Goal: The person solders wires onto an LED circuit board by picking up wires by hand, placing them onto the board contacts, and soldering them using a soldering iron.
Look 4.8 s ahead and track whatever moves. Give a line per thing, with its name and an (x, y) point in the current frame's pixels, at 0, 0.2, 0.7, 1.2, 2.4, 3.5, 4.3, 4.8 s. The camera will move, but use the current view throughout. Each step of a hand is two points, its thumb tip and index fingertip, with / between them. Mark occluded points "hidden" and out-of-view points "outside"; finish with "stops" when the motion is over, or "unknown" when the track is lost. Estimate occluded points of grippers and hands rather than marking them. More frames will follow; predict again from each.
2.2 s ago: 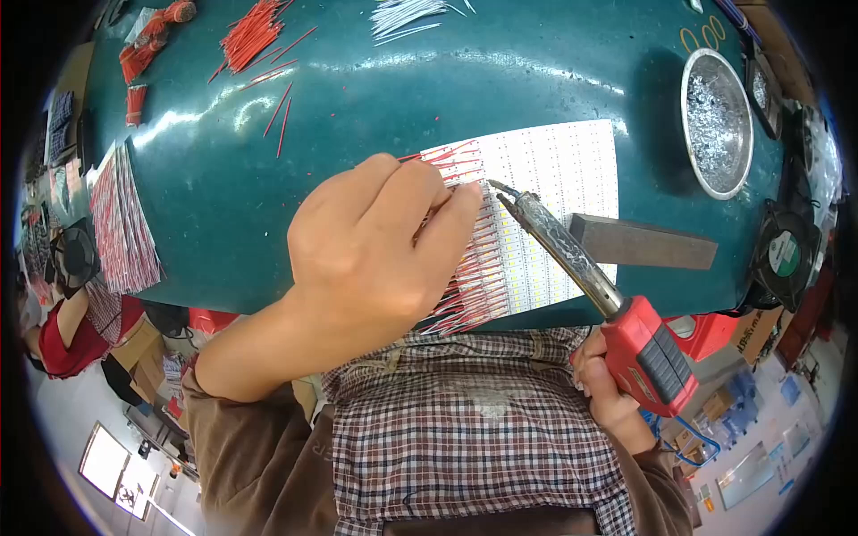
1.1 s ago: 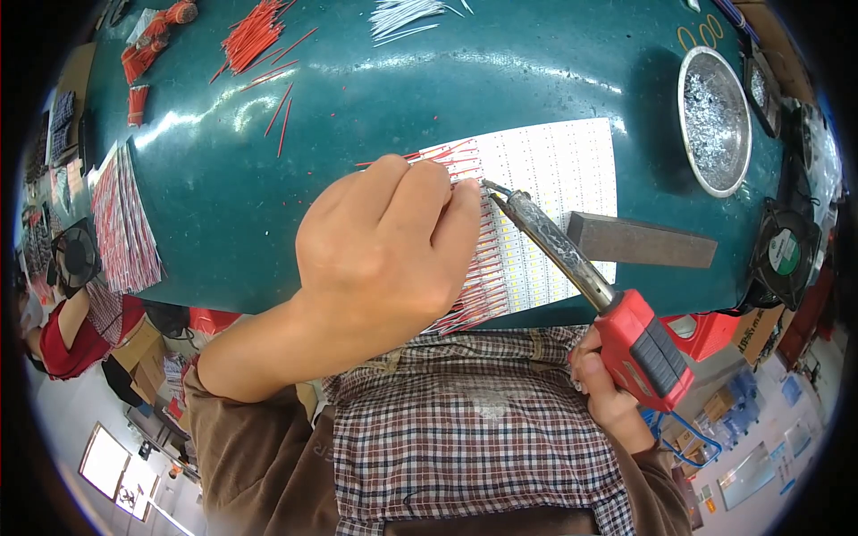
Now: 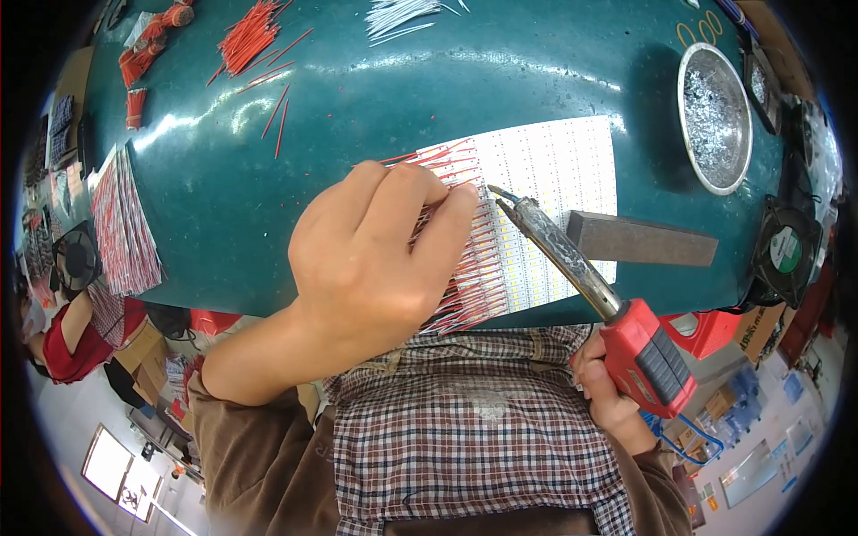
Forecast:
red soldering gun: (618, 318) (618, 318) (626, 318) (627, 321) (614, 324) (620, 327) (644, 318) (640, 319)
left hand: (422, 212)/(460, 187) (422, 214)/(460, 189) (419, 213)/(457, 188) (417, 215)/(455, 190) (429, 224)/(471, 203) (433, 225)/(465, 205) (433, 194)/(459, 174) (399, 47)/(382, 29)
right hand: (571, 368)/(573, 352) (572, 369)/(572, 352) (575, 369)/(576, 352) (573, 371)/(577, 358) (569, 376)/(573, 358) (574, 378)/(576, 360) (596, 363)/(594, 369) (598, 362)/(596, 367)

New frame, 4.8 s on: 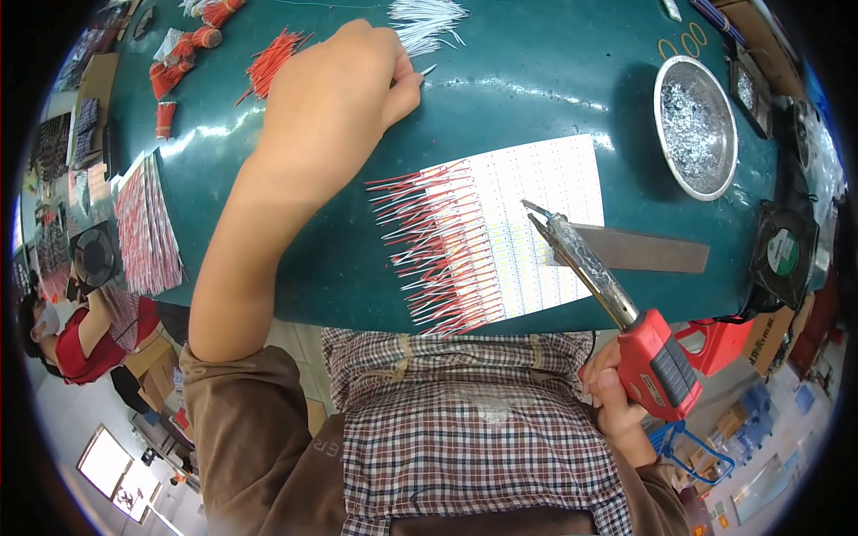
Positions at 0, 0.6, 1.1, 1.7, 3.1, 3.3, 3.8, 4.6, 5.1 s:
red soldering gun: (635, 327) (624, 341) (608, 335) (606, 333) (612, 343) (608, 340) (612, 343) (609, 349) (616, 349)
left hand: (404, 79)/(390, 62) (433, 248)/(467, 229) (436, 246)/(469, 231) (441, 249)/(472, 227) (437, 262)/(477, 235) (441, 261)/(477, 236) (441, 258)/(470, 237) (445, 263)/(476, 241) (443, 263)/(476, 241)
right hand: (595, 369)/(594, 375) (578, 384)/(579, 379) (568, 386)/(571, 368) (568, 385)/(570, 366) (572, 390)/(574, 375) stops

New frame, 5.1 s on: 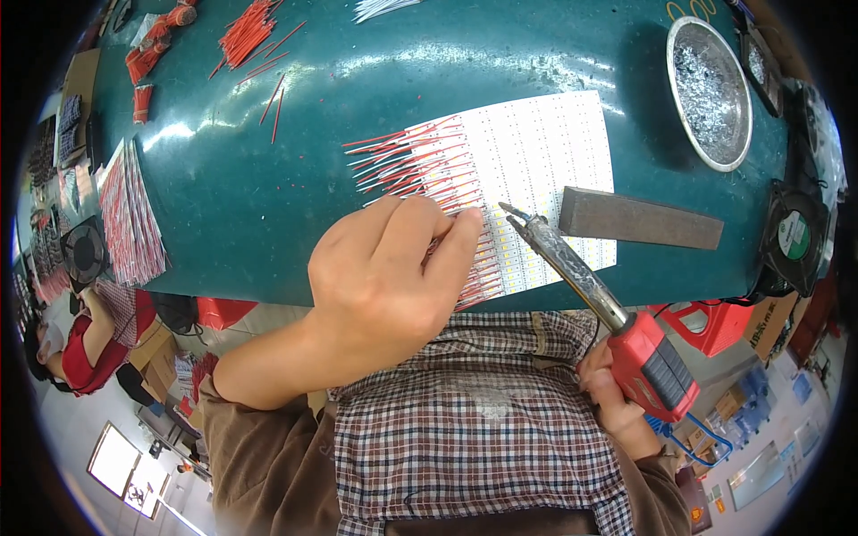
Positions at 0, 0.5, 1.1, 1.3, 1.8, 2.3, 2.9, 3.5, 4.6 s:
red soldering gun: (623, 330) (625, 330) (609, 329) (622, 334) (642, 322) (644, 323) (625, 330) (616, 328) (612, 331)
left hand: (437, 236)/(474, 210) (439, 241)/(473, 220) (437, 242)/(471, 219) (437, 241)/(469, 220) (430, 158)/(433, 145) (398, 35)/(379, 22) (442, 248)/(473, 229) (444, 247)/(478, 228) (438, 251)/(480, 227)
right hand: (577, 376)/(581, 359) (581, 378)/(587, 364) (572, 381)/(575, 359) (576, 380)/(580, 363) (597, 366)/(597, 366) (604, 367)/(608, 367) (582, 379)/(587, 367) (575, 379)/(580, 360) (575, 380)/(580, 363)

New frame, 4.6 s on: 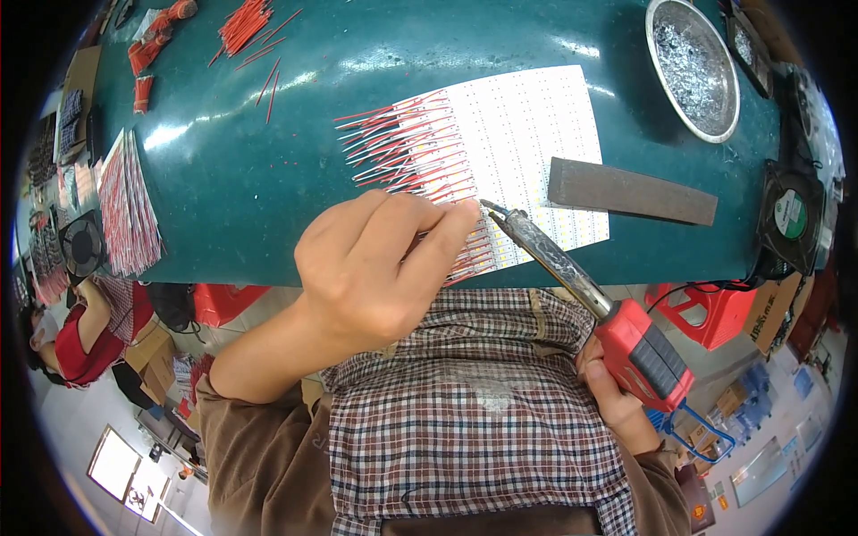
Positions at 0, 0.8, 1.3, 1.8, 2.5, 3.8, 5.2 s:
red soldering gun: (610, 316) (646, 281) (644, 275) (613, 315) (604, 310) (620, 318) (619, 319)
left hand: (428, 228)/(468, 200) (467, 235)/(474, 219) (447, 223)/(459, 205) (435, 226)/(464, 203) (435, 220)/(466, 202) (438, 232)/(467, 216) (434, 228)/(464, 208)
right hand: (573, 368)/(578, 350) (581, 343)/(596, 304) (586, 342)/(601, 299) (571, 367)/(575, 350) (568, 365)/(569, 341) (576, 371)/(579, 355) (578, 371)/(585, 361)

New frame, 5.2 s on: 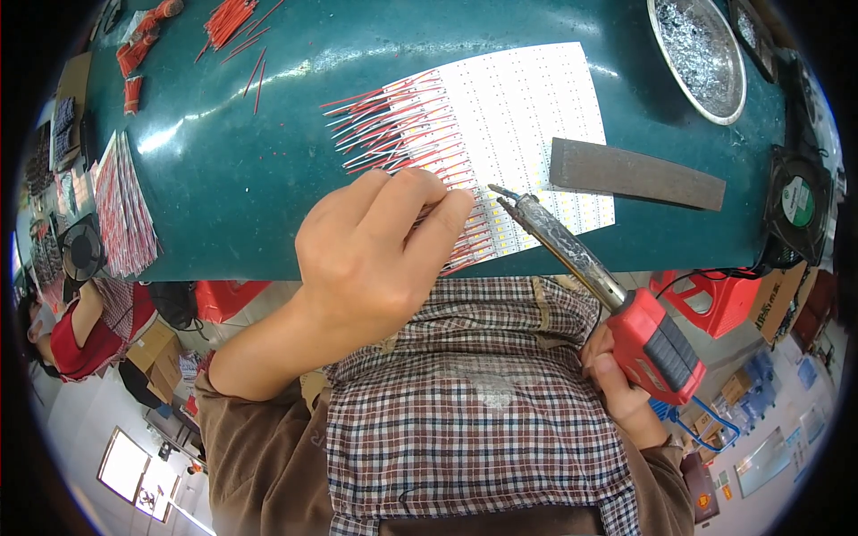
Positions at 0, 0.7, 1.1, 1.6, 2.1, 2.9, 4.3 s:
red soldering gun: (625, 307) (618, 313) (627, 313) (643, 305) (636, 305) (620, 319) (627, 317)
left hand: (429, 212)/(460, 191) (430, 221)/(461, 199) (431, 221)/(462, 198) (423, 147)/(431, 128) (361, 5)/outside (430, 239)/(468, 220) (429, 233)/(463, 213)
right hand: (583, 361)/(590, 350) (579, 368)/(581, 350) (582, 366)/(587, 352) (600, 356)/(607, 347) (596, 353)/(597, 351) (580, 369)/(583, 353) (583, 366)/(586, 357)

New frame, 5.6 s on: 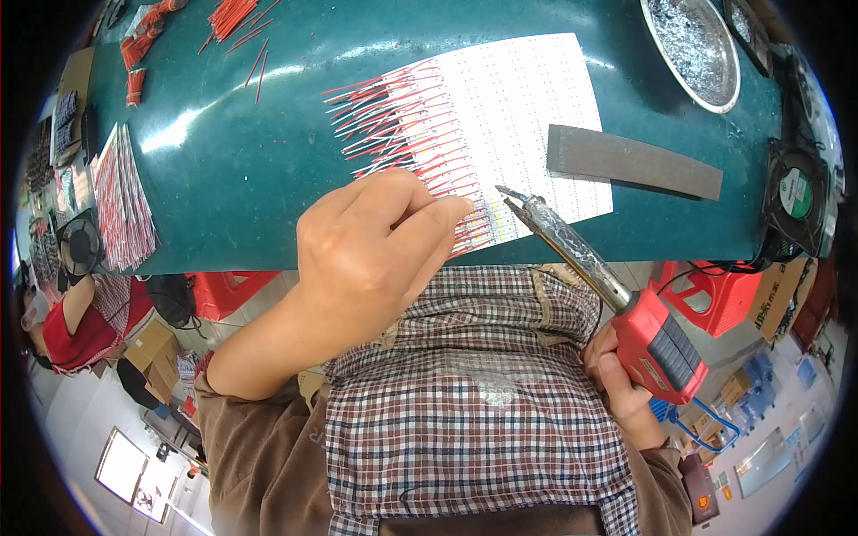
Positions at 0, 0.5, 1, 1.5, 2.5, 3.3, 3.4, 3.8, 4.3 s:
red soldering gun: (629, 307) (626, 312) (616, 310) (632, 314) (619, 316) (664, 302) stops
left hand: (431, 220)/(459, 203) (433, 221)/(462, 204) (430, 225)/(461, 205) (430, 224)/(461, 203) (443, 235)/(471, 211) outside outside outside (367, 18)/(361, 1)
right hand: (588, 358)/(595, 350) (587, 363)/(591, 349) (579, 366)/(584, 353) (588, 367)/(596, 349) (582, 367)/(585, 356) (620, 355)/(621, 339) stops

